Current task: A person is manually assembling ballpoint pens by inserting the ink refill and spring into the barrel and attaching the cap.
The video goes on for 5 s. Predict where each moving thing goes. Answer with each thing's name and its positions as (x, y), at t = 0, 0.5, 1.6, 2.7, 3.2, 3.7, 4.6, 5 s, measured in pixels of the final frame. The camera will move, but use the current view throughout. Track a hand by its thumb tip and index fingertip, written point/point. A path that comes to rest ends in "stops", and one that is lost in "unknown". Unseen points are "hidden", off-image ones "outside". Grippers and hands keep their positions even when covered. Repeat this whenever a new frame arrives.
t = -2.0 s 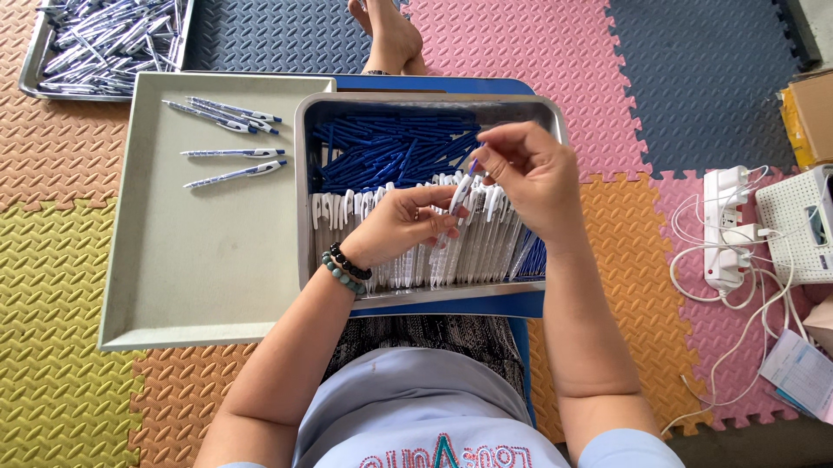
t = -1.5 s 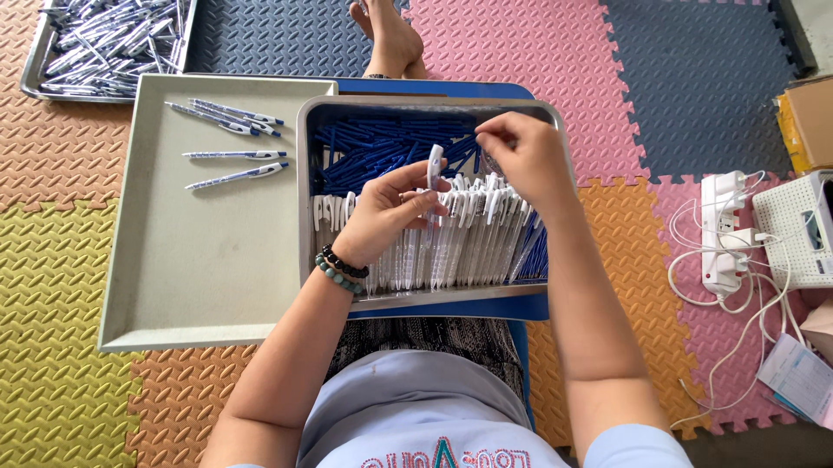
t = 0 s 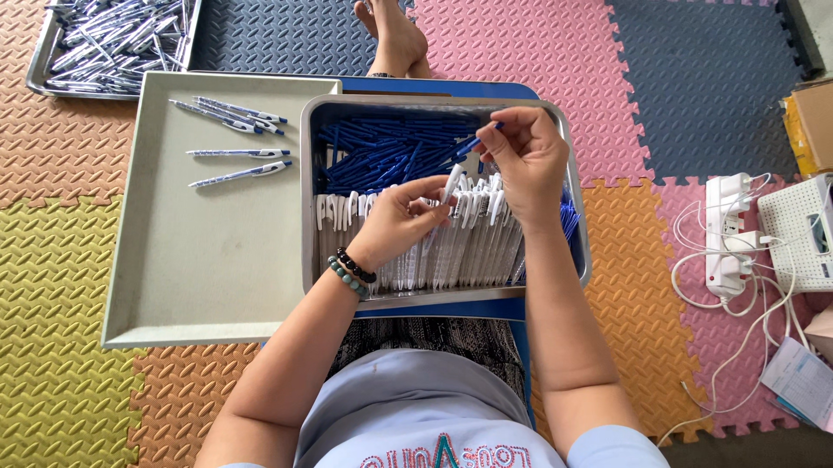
clear pen barrel with white clip: (445, 199) (455, 208) (457, 211) (455, 208) (453, 204) (453, 205) (407, 178) (281, 137)
dark blue pen plunger: (479, 140) (488, 158) (481, 163) (477, 167) (469, 172) (469, 174) (416, 135) hidden
left hand: (449, 211)/(453, 177) (456, 221)/(464, 187) (458, 223)/(466, 191) (457, 219)/(466, 188) (456, 215)/(464, 186) (456, 218)/(463, 187) (412, 193)/(409, 154) (292, 159)/(278, 128)
right hand: (482, 128)/(496, 121) (488, 147)/(500, 129) (479, 156)/(485, 141) (483, 152)/(486, 151) (470, 161)/(473, 161) (470, 165)/(474, 166) (520, 162)/(523, 154) (570, 173)/(577, 168)

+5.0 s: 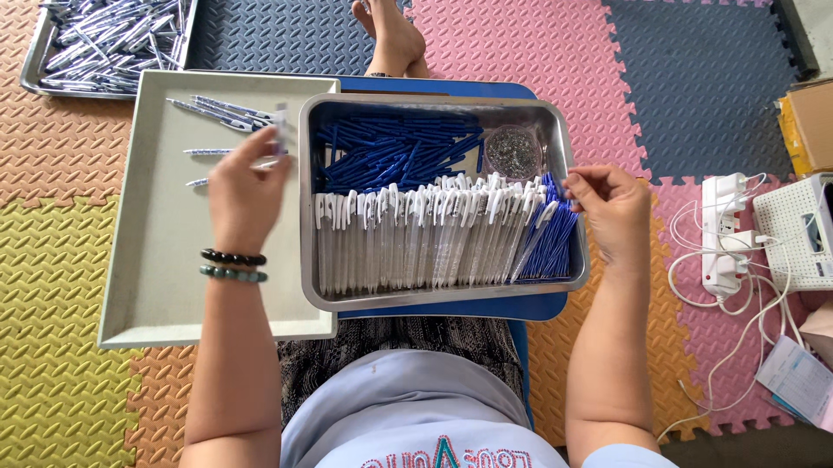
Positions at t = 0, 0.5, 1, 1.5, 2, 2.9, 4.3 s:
clear pen barrel with white clip: (279, 137) (261, 156) (239, 172) stops
clear pen barrel with white clip: hidden hidden hidden (416, 213) (440, 179) (436, 190) (443, 197)
small metal spring: hidden hidden hidden hidden hidden (519, 151) (460, 165)
left hand: (289, 159)/(275, 128) (274, 165)/(255, 139) (444, 222)/(428, 188) (423, 218)/(419, 190) (443, 178)/(449, 145) (436, 184)/(441, 157) (449, 188)/(453, 170)
right hand: (568, 173)/(574, 168) (538, 178)/(543, 171) (482, 161)/(482, 149) (497, 156)/(495, 151) (495, 160)/(494, 156) (520, 150)/(522, 146) (467, 161)/(467, 161)

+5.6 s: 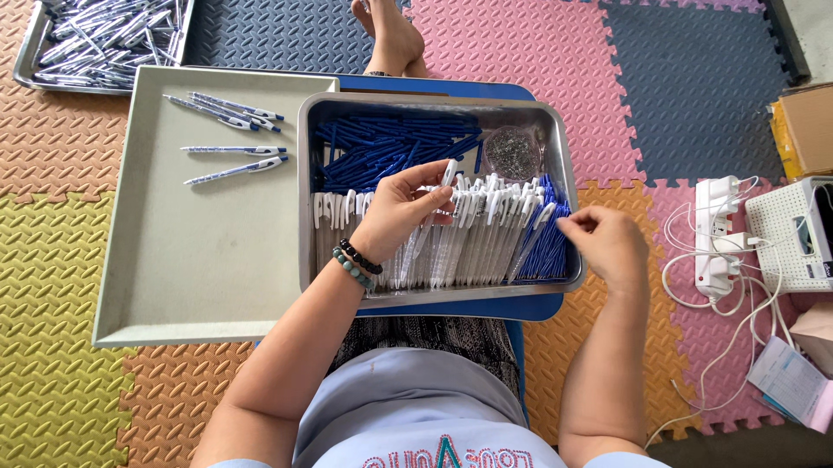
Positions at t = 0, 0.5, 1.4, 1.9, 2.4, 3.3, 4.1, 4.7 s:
clear pen barrel with white clip: (437, 199) (440, 201) (450, 214) (442, 200) (445, 197) (428, 185) (439, 208) (443, 213)
thin blue ink refill: (557, 224) (573, 201) (495, 152) hidden hidden hidden hidden hidden
dark blue pen plunger: hidden hidden hidden hidden (464, 144) (444, 142) (466, 154) (464, 165)
left hand: (454, 191)/(451, 163) (452, 190)/(453, 166) (461, 206)/(467, 180) (452, 192)/(457, 167) (448, 194)/(452, 156) (434, 178)/(431, 144) (449, 195)/(450, 163) (454, 201)/(457, 168)
right hand: (561, 224)/(569, 225) (567, 205)/(572, 202) (502, 142)/(519, 121) (481, 153)/(477, 156) (477, 145)/(474, 139) (451, 158)/(450, 136) (482, 127)/(476, 129) (467, 140)/(472, 135)

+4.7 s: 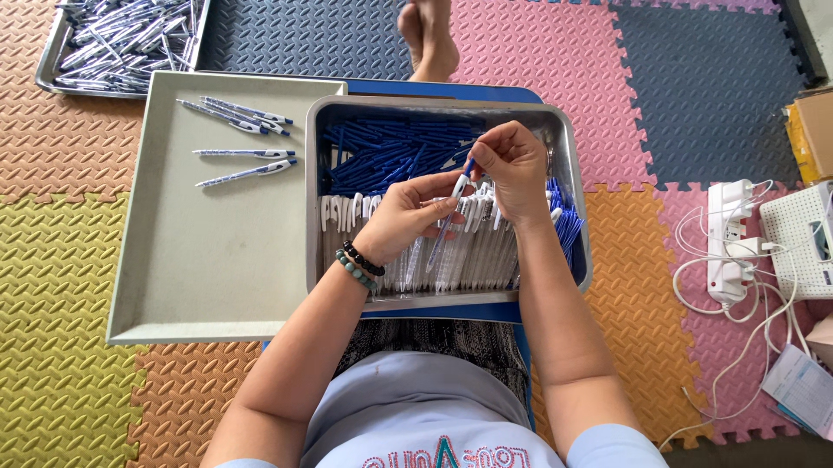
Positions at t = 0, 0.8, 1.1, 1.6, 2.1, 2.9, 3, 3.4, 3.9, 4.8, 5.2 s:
clear pen barrel with white clip: (449, 214) (450, 213) (449, 212) (450, 212) (448, 214) (448, 214) (448, 213) (448, 212) (448, 205) (441, 194) (443, 195)
dark blue pen plunger: (470, 166) (468, 165) (469, 166) (470, 165) (469, 168) (465, 176) (465, 176) (465, 173) (463, 163) (456, 154) (459, 154)
left hand: (460, 203)/(463, 170) (458, 200)/(463, 169) (459, 201)/(465, 171) (459, 201)/(465, 171) (460, 202)/(465, 172) (458, 202)/(465, 178) (458, 202)/(465, 178) (457, 201)/(465, 179) (457, 196)/(465, 179) (446, 189)/(456, 173) (448, 188)/(459, 174)
right hand: (474, 142)/(479, 137) (472, 148)/(471, 149) (471, 151)/(469, 154) (472, 149)/(468, 152) (472, 154)/(470, 157) (465, 165)/(473, 175) (464, 166)/(474, 175) (465, 165)/(464, 171) (466, 156)/(461, 157) (474, 149)/(459, 143) (475, 149)/(462, 142)

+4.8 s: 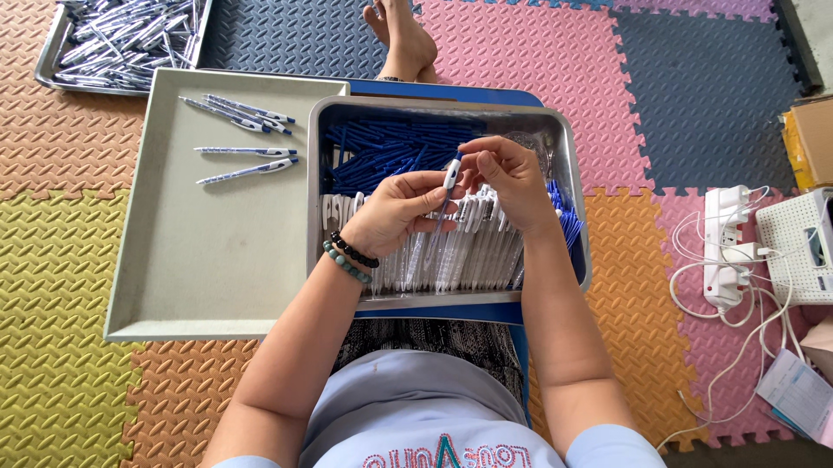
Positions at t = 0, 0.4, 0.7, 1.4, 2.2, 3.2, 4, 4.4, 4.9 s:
clear pen barrel with white clip: (446, 195) (448, 196) (398, 156) (244, 210) stops
clear pen barrel with white clip: hidden hidden hidden hidden (424, 212) (437, 190) (453, 196) stops
small metal spring: hidden hidden hidden hidden hidden (485, 142) (468, 155) (470, 159) hidden
left hand: (449, 190)/(458, 175) (450, 190)/(461, 176) (400, 164)/(400, 135) (379, 167)/(384, 157) (420, 226)/(420, 199) (438, 192)/(441, 168) (451, 205)/(461, 172) stops
right hand: (477, 152)/(462, 146) (478, 151)/(464, 144) (531, 138)/(522, 132) (531, 164)/(528, 159) (484, 167)/(491, 147) (482, 140)/(484, 132) (468, 141)/(476, 133) (472, 151)/(475, 148) (515, 154)/(518, 154)

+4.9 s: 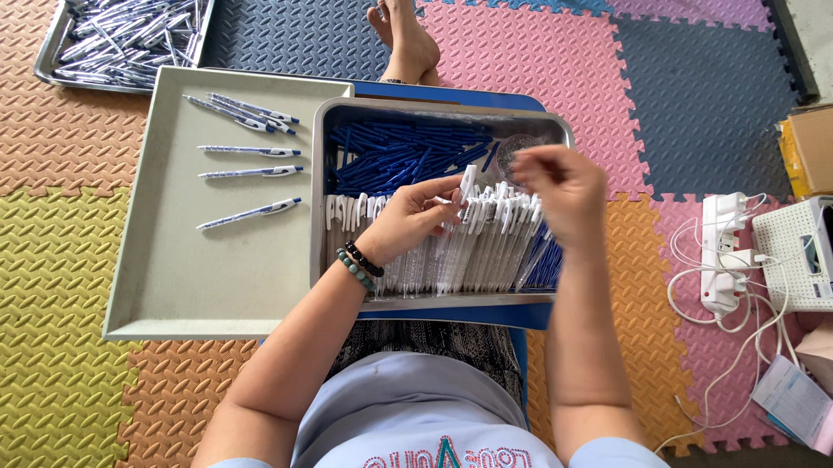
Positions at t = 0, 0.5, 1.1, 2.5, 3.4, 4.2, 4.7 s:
clear pen barrel with white clip: (459, 200) (452, 193) (460, 209) (439, 179) (445, 187) (456, 201) (456, 199)
thin blue ink refill: hidden (562, 236) (591, 167) hidden hidden hidden hidden
dark blue pen plunger: hidden hidden hidden (466, 164) (476, 146) (483, 154) (475, 149)
left hand: (456, 211)/(467, 177) (459, 206)/(460, 173) (466, 221)/(473, 191) (448, 189)/(445, 157) (453, 199)/(452, 167) (461, 211)/(466, 177) (462, 208)/(464, 177)
right hand: (518, 157)/(520, 157) (564, 235)/(570, 235) (582, 166)/(616, 145) (477, 161)/(473, 157) (485, 141)/(492, 134) (479, 141)/(492, 129) (474, 138)/(479, 128)

